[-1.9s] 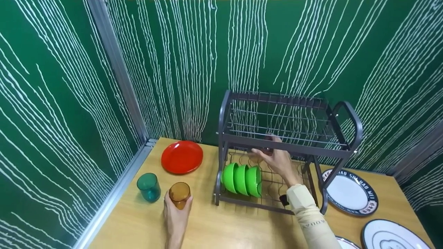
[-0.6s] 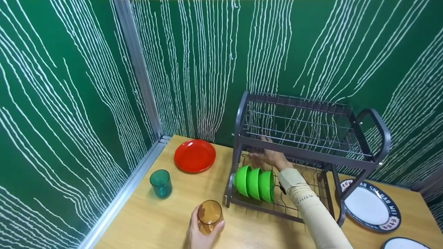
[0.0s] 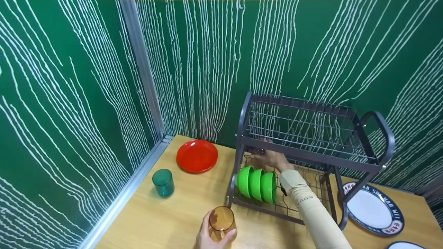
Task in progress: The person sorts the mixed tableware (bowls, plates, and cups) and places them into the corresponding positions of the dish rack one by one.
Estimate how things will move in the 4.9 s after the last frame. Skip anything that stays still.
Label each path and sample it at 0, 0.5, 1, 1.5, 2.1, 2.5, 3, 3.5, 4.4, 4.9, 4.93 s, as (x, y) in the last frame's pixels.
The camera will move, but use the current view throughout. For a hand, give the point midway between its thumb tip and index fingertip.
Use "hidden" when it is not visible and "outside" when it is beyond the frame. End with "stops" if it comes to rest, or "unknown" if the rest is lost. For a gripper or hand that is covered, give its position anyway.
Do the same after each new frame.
amber translucent cup: (221, 222) (221, 222) (228, 224) (242, 224) (259, 219) (267, 217) (276, 216) (280, 220) (288, 225) stops
left hand: (232, 217) (231, 217) (238, 219) (252, 219) (269, 217) (277, 215) (285, 215) (289, 216) (296, 228) stops
right hand: (264, 147) (258, 147) (266, 144) (272, 147) (281, 163) (289, 177) (298, 197) (299, 209) (303, 211) (295, 211) (295, 211)

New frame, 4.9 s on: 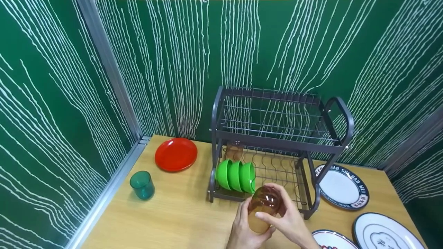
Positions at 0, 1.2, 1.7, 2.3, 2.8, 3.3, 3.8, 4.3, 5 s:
amber translucent cup: (264, 208) (276, 186) (279, 174) (276, 163) (272, 157) (266, 155) (260, 154) stops
left hand: (272, 210) (236, 198) (214, 193) (186, 188) (172, 186) (158, 184) (151, 184) (151, 182) (149, 179)
right hand: (271, 197) (285, 178) (287, 165) (285, 155) (282, 147) (275, 143) (268, 141) stops

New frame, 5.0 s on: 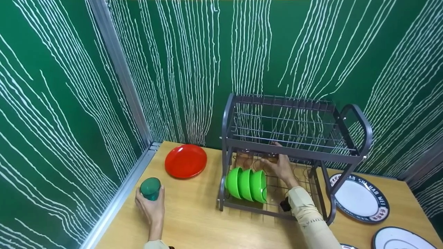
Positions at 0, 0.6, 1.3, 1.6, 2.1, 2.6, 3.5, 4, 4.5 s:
teal translucent cup: (151, 189) (151, 192) (173, 197) (186, 200) (205, 203) (232, 211) (267, 221) (275, 225) (282, 228)
left hand: (159, 186) (160, 188) (182, 192) (194, 195) (214, 199) (240, 204) (274, 215) (280, 218) (287, 227)
right hand: (277, 150) (280, 148) (293, 152) (293, 161) (298, 173) (300, 187) (291, 207) (298, 212) (303, 210)

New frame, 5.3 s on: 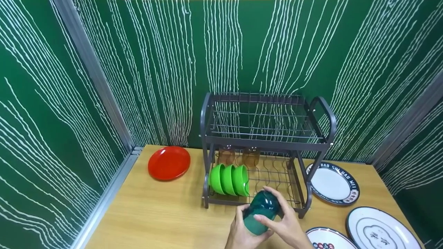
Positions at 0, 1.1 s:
teal translucent cup: (261, 212) (269, 185)
right hand: (270, 199) (278, 176)

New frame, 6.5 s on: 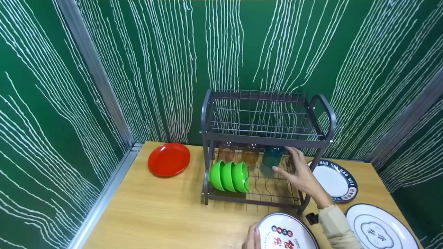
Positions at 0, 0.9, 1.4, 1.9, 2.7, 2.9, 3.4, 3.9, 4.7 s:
white plate with red Chinese characters: hidden (264, 227) (265, 222) (264, 221) (271, 213) (274, 210) (285, 204) (304, 183) (332, 138)
right hand: (289, 156) (299, 189) (301, 206) (296, 210) (304, 202) (309, 199) (321, 193) (343, 178) (375, 143)

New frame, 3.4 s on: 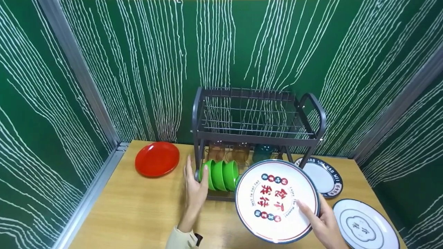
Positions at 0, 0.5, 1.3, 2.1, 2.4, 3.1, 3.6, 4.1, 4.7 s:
white plate with red Chinese characters: (277, 201) (295, 181) (323, 136) (340, 102) (343, 94) (320, 89) (309, 90) (304, 93) (305, 92)
right hand: (311, 190) (333, 175) (364, 141) (378, 113) (377, 105) (348, 93) (332, 87) stops

